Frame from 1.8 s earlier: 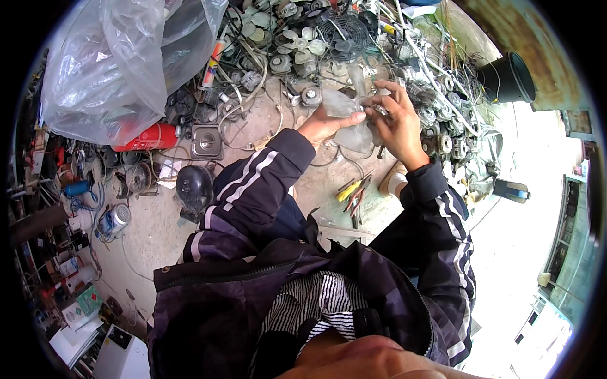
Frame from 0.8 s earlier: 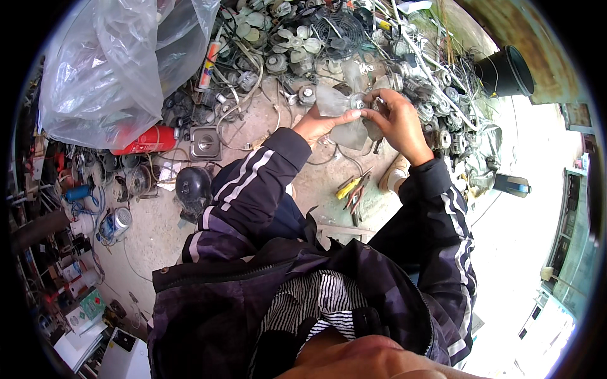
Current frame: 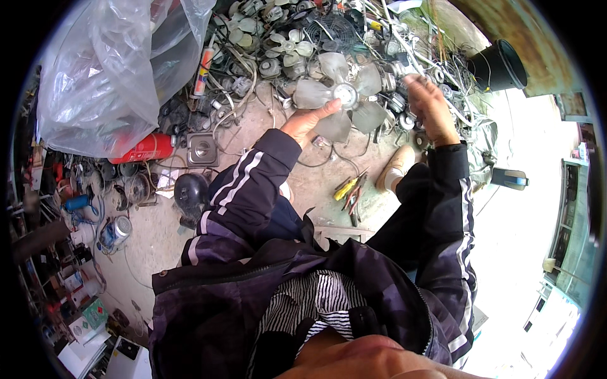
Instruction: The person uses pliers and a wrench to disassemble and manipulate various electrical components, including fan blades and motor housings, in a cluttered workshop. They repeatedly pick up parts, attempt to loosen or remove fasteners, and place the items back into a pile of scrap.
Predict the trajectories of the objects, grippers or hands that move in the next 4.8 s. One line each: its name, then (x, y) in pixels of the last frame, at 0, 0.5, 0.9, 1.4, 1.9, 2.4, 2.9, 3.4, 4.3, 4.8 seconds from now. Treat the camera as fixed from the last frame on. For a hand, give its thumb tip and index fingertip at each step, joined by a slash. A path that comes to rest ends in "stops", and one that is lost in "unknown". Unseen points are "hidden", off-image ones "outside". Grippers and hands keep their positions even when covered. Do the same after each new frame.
translucent plastic fan blade: (342, 96) (358, 74) (489, 111) (436, 220) hidden hidden hidden hidden hidden hidden
small fan motor with metal bracket: (339, 99) (331, 96) (331, 96) (314, 92) (321, 87) (324, 75) (323, 72) (320, 60) (327, 68) (331, 75)
small silver wrench: (414, 83) (468, 117) (498, 142) (486, 161) (475, 175) hidden hidden hidden hidden hidden
silver combination wrench: hidden hidden hidden hidden hidden hidden hidden (424, 38) (415, 93) (415, 94)
left hand: (339, 102)/(340, 100) (324, 92)/(330, 86) (324, 87)/(329, 86) (309, 85)/(310, 85) (313, 84)/(314, 84) (322, 78)/(320, 72) (323, 73)/(318, 65) (307, 60)/(305, 60) (311, 66)/(320, 66) (309, 70)/(333, 77)
right hand: (410, 81)/(403, 83) (405, 87)/(400, 88) (496, 135)/(496, 148) (443, 227)/(440, 235) (479, 161)/(476, 160) unknown

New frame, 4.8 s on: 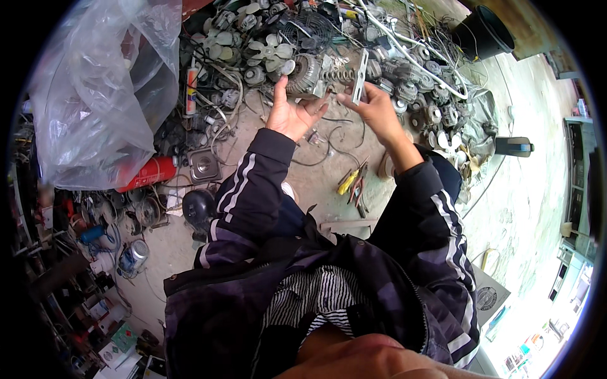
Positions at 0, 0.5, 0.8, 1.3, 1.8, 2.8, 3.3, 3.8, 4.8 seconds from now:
small fan motor with metal bracket: (305, 75) (311, 78) (295, 77) (284, 75) (282, 74) (289, 75) (297, 79) (294, 78) (306, 85)
silver combination wrench: (394, 77) (394, 77) (394, 77) (376, 87) (369, 101) (333, 101) (338, 106) stops
left hand: (283, 75)/(310, 76) (289, 78)/(313, 82) (274, 78)/(298, 81) (276, 82)/(280, 75) (280, 79)/(290, 74) (292, 82)/(296, 77) (297, 87)/(299, 78) (296, 85)/(297, 77) (311, 94)/(309, 82)
right hand: (343, 96)/(345, 89) (334, 100)/(337, 103) (381, 77)/(379, 79) (381, 84)/(370, 88) (370, 97)/(360, 98) (344, 111)/(335, 103) (348, 104)/(333, 119) (335, 110)/(329, 119) (333, 109)/(334, 120)

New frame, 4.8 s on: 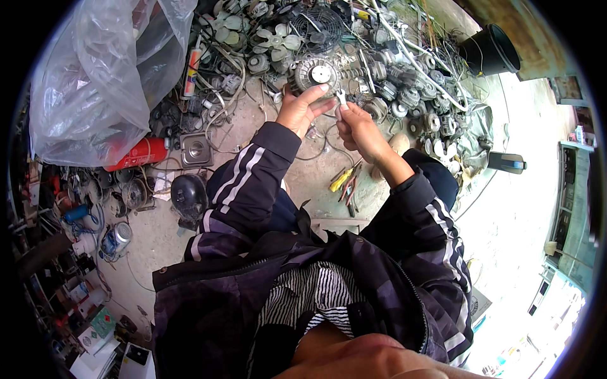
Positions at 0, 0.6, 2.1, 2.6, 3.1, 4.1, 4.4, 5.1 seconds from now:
small fan motor with metal bracket: (318, 78) (319, 89) (319, 80) (316, 77) (322, 87) (319, 81) (326, 88) (318, 79)
silver combination wrench: (344, 106) (348, 115) (359, 110) (347, 117) (354, 112) (347, 120) (358, 112) (348, 118)
left hand: (322, 87)/(321, 75) (321, 98)/(327, 90) (322, 90)/(323, 80) stops
right hand: (342, 106)/(341, 116) (349, 117)/(349, 131) (359, 110)/(349, 117) (346, 107)/(333, 109) (353, 111)/(349, 122) (344, 107)/(333, 114) (357, 111)/(354, 122) (346, 105)/(334, 113)

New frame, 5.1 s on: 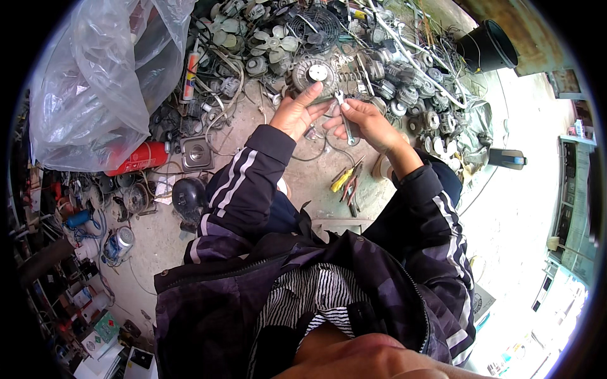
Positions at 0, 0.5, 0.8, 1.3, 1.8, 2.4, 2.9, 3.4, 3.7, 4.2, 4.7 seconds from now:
silver combination wrench: (346, 117) (360, 101) (350, 107) (348, 108) (357, 99) stops
right hand: (343, 104)/(332, 112) (358, 100)/(356, 111) (349, 104)/(344, 112) (346, 107)/(338, 115) (338, 103)/(353, 98) (343, 103)/(350, 96) stops

